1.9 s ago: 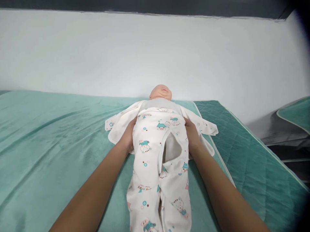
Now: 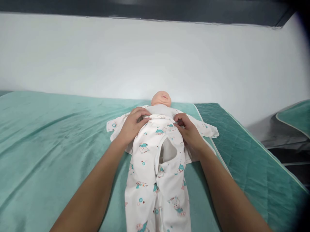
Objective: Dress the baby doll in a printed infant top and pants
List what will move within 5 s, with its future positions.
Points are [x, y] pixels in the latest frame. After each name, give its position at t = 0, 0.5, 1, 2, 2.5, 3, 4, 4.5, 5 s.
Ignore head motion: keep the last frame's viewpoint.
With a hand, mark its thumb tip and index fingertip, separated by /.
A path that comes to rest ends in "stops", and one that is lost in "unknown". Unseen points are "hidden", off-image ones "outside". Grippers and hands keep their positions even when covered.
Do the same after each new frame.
white printed infant pants: [155, 169] [155, 168] [156, 153] [160, 151] [161, 154] [172, 182] [162, 181] [162, 202] [165, 169]
left hand: [150, 118]/[152, 117] [150, 112]/[149, 113] [153, 110]/[152, 110] [145, 115]/[149, 110] [141, 133]/[144, 123] [138, 158]/[142, 149] [140, 155]/[139, 148] [138, 155]/[140, 148] [149, 171]/[154, 161]

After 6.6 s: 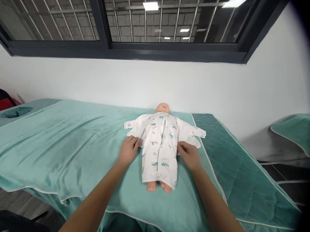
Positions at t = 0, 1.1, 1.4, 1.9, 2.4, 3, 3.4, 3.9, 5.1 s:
white printed infant top: [182, 131] [169, 130] [166, 130] [163, 131] [162, 133] [165, 134] [164, 134] stops
left hand: [139, 140]/[140, 142] [129, 137]/[126, 136] [130, 136]/[129, 139] [143, 129]/[144, 131] [157, 114]/[158, 117] [162, 111]/[162, 111] [164, 111]/[164, 112] stops
right hand: [179, 146]/[176, 148] [168, 130]/[167, 134] [169, 113]/[169, 117] [170, 116]/[168, 116] [169, 116]/[167, 114] [165, 112]/[164, 111] [167, 113]/[166, 112] [165, 114]/[165, 113] [168, 115]/[166, 115]

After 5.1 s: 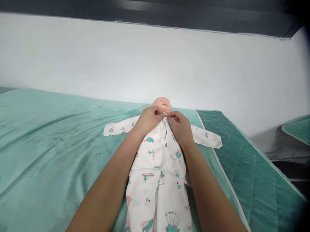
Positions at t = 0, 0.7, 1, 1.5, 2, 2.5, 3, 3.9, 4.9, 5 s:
left hand: [165, 114]/[164, 117] [162, 112]/[162, 115] [163, 114]/[163, 115] [163, 115]/[166, 115] [165, 115]/[166, 117] [162, 117]/[169, 118] [163, 116]/[163, 116] [158, 128]/[161, 128] [160, 126]/[161, 128] [161, 126]/[161, 127]
right hand: [170, 118]/[167, 117] [169, 117]/[164, 115] [169, 117]/[165, 115] [169, 116]/[167, 118] [170, 118]/[167, 121] [171, 119]/[167, 121] [171, 118]/[167, 118] [162, 130]/[167, 133] [166, 129]/[165, 130] [166, 129]/[164, 130]

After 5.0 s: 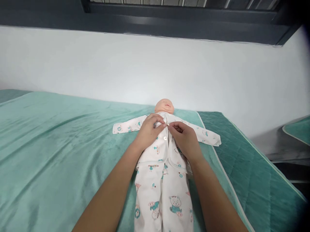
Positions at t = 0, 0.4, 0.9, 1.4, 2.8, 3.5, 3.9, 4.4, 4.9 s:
left hand: [165, 124]/[165, 125] [166, 120]/[167, 122] [168, 122]/[168, 124] [168, 125]/[168, 125] [165, 124]/[167, 122] [163, 125]/[169, 118] [162, 125]/[169, 114] [162, 125]/[171, 117] [164, 136]/[165, 138]
right hand: [169, 126]/[168, 128] [173, 123]/[170, 126] [171, 125]/[169, 124] [166, 129]/[169, 126] [164, 132]/[165, 123] [169, 128]/[167, 125] [171, 124]/[170, 117] [170, 120]/[166, 115] [165, 141]/[176, 146]

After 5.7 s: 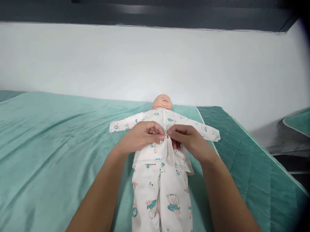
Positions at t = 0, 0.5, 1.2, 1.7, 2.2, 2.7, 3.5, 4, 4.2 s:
left hand: [165, 137]/[164, 138] [165, 138]/[163, 137] [165, 136]/[160, 135] [164, 136]/[165, 136] [162, 134]/[160, 142] [140, 112]/[142, 118] [109, 132]/[112, 123] [110, 133]/[113, 125] [111, 132]/[111, 123]
right hand: [168, 131]/[172, 143] [168, 128]/[168, 139] [164, 138]/[166, 137] [166, 137]/[168, 136] [167, 134]/[167, 135] [183, 119]/[180, 114] [208, 148]/[212, 139] [211, 152]/[212, 142] [201, 208]/[197, 194]

